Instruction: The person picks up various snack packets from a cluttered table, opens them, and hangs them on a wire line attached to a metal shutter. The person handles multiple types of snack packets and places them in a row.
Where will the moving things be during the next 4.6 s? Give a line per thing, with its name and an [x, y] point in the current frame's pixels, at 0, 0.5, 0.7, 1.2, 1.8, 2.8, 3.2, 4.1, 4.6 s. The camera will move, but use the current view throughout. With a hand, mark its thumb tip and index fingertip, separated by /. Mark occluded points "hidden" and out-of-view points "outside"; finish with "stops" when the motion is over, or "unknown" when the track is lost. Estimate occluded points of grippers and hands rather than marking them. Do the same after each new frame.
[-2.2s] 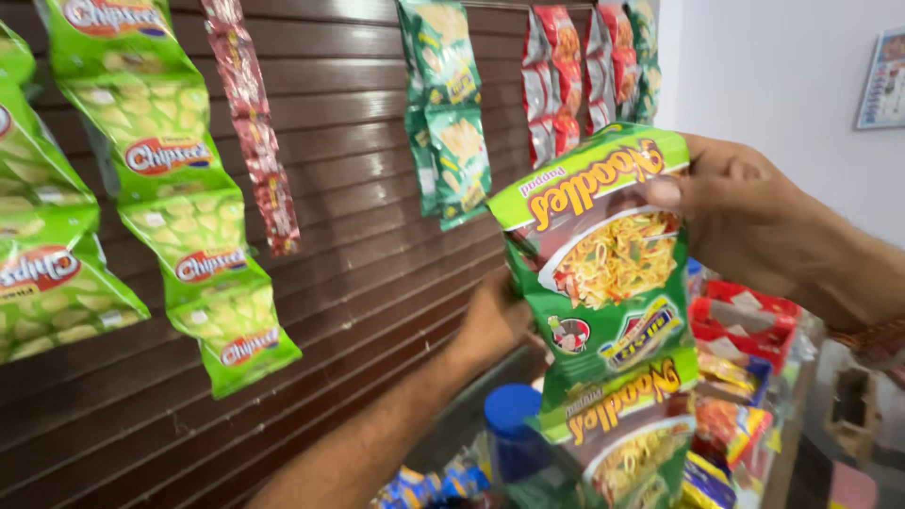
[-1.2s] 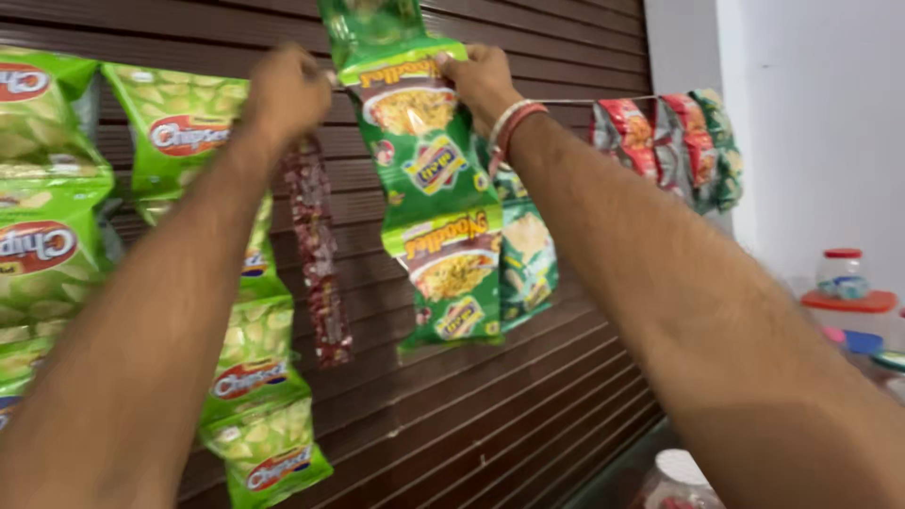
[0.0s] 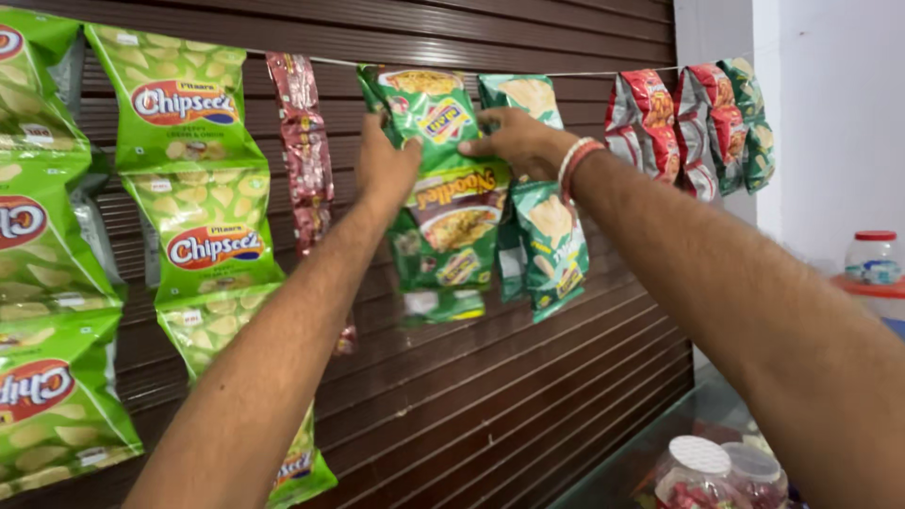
green Noodles snack packet strip: [438, 191] [446, 203] [443, 210] [445, 208] [432, 203] [423, 208] [403, 210] [421, 208] [414, 201]
dark green Refill snack packet strip: [537, 195] [537, 195] [537, 195] [537, 195] [527, 192] [534, 192] [506, 192] [519, 200] [521, 194]
left hand: [415, 142]/[389, 115] [437, 234]/[425, 217] [440, 238]/[430, 226] [461, 271]/[449, 271] [438, 268]/[383, 236] [404, 194]/[388, 197] [380, 196]/[374, 199] [414, 223]/[357, 193] [456, 310]/[394, 258]
right hand: [461, 149]/[466, 131] [492, 236]/[493, 229] [472, 283]/[477, 257] [485, 293]/[488, 287] [509, 265]/[518, 233] [511, 217]/[514, 172] [491, 225]/[482, 176] [493, 237]/[484, 197] [504, 295]/[490, 238]

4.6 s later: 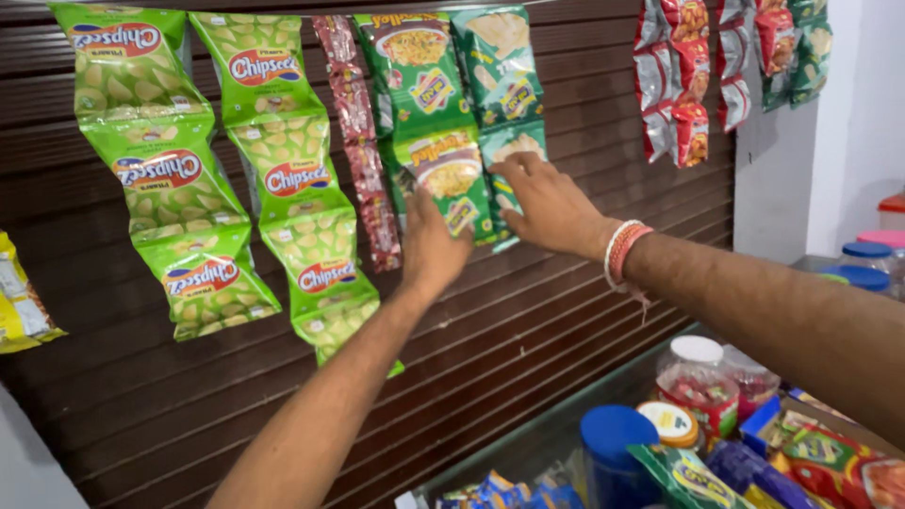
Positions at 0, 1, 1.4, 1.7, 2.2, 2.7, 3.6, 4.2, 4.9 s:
green Noodles snack packet strip: [431, 134] [378, 173] hidden hidden hidden hidden hidden hidden hidden
dark green Refill snack packet strip: [509, 124] [472, 160] [472, 160] hidden hidden hidden hidden hidden hidden
left hand: [471, 229]/[419, 185] outside/[757, 466] unknown
right hand: [507, 213]/[495, 165] [723, 500]/[695, 370] unknown

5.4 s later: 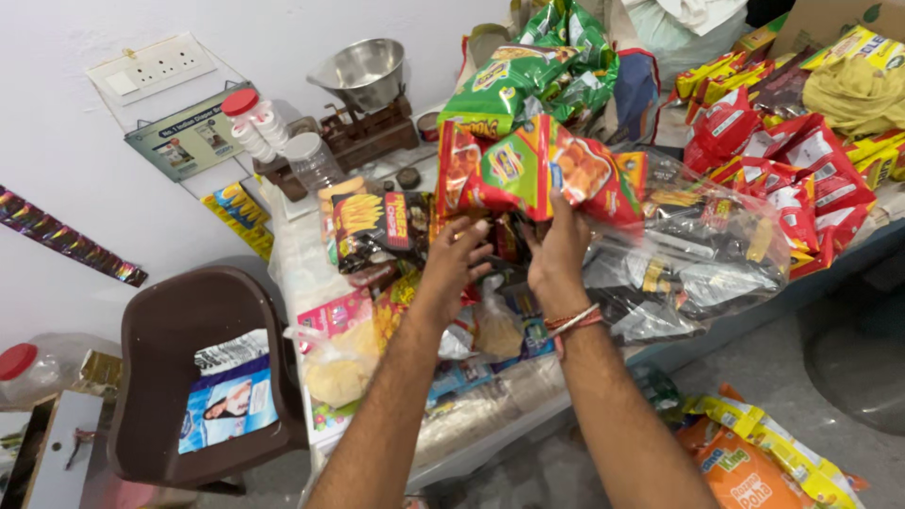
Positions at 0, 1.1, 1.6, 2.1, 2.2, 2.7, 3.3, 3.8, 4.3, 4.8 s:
red tomato snack packet strip: [537, 173] [544, 54] [442, 60] [40, 120] outside outside outside hidden hidden hidden
left hand: [480, 224]/[474, 218] [352, 74]/[398, 48] outside outside outside outside outside unknown
right hand: [558, 194]/[558, 191] [692, 114]/[647, 83] [544, 168]/[506, 159] [419, 209]/[415, 198] [404, 212]/[402, 197] [246, 349]/[231, 291] outside unknown

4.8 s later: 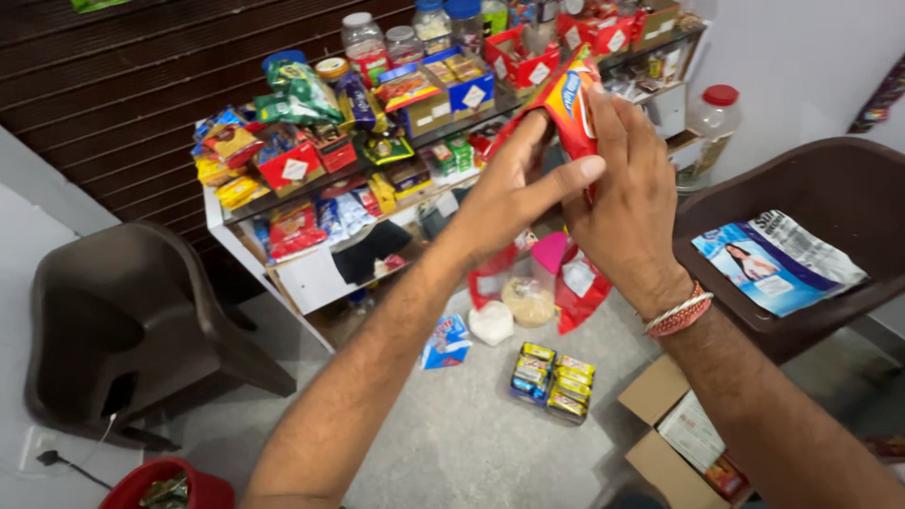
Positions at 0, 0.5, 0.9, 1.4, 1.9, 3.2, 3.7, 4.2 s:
red tomato snack packet strip: [559, 141] [449, 30] outside outside outside outside outside outside
left hand: [590, 167]/[590, 107] [450, 102]/[445, 54] [372, 18]/outside outside outside outside outside outside
right hand: [574, 170]/[598, 89] [484, 74]/outside outside outside outside outside outside outside

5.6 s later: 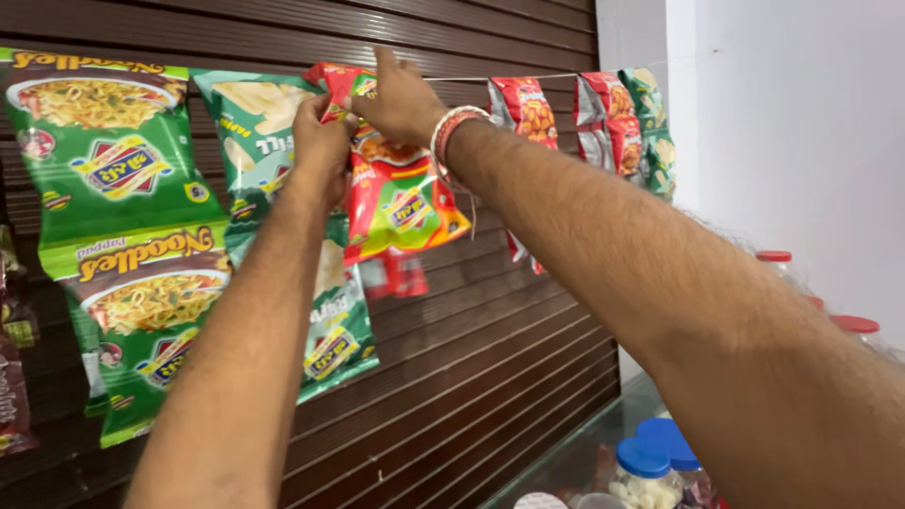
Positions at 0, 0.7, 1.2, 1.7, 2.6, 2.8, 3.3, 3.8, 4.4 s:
red tomato snack packet strip: [393, 177] [398, 207] [396, 189] [395, 195] [404, 188] [406, 188] [468, 212] [468, 212] hidden
left hand: [356, 117]/[338, 95] [412, 249]/[389, 214] [441, 262]/[413, 236] [393, 224]/[346, 164] [364, 176]/[348, 109] [393, 212]/[415, 172] [671, 458]/[689, 400] outside unknown
right hand: [349, 103]/[385, 46] [435, 270]/[436, 269] [467, 273]/[459, 263] [463, 297]/[475, 277] [464, 290]/[482, 249] [469, 289]/[492, 224] [657, 420]/[612, 332] unknown

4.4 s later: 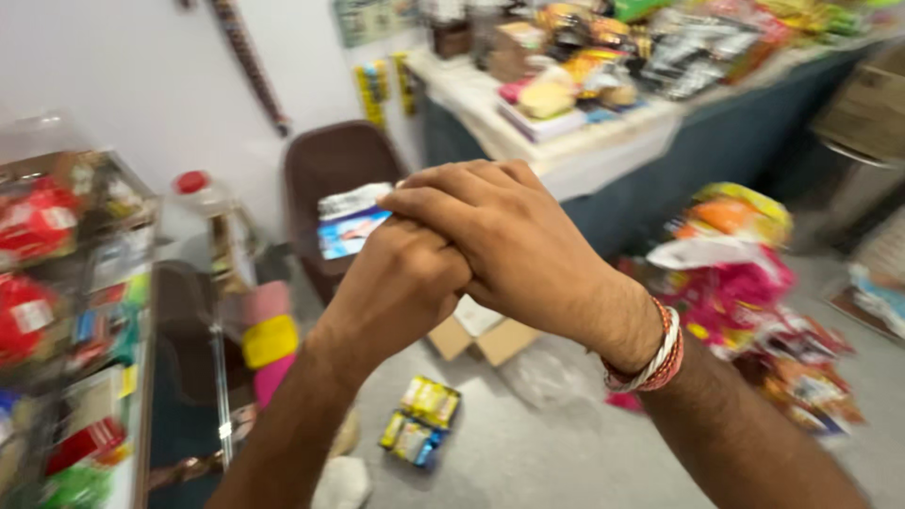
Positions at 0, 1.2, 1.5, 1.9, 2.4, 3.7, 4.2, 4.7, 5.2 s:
black snack packet strip: [587, 28] [587, 28] [587, 28] [587, 28] [587, 28] [588, 24] outside outside outside
left hand: [458, 274]/[461, 276] [644, 127]/[651, 121] [636, 110]/[645, 103] [621, 86]/[627, 79] [619, 53]/[628, 44] [566, 27]/[561, 11] outside outside [586, 10]/outside
right hand: [451, 251]/[387, 199] [644, 111]/[635, 77] [638, 97]/[631, 64] [621, 73]/[611, 46] [615, 52]/[605, 25] [600, 51]/[606, 26] outside outside outside

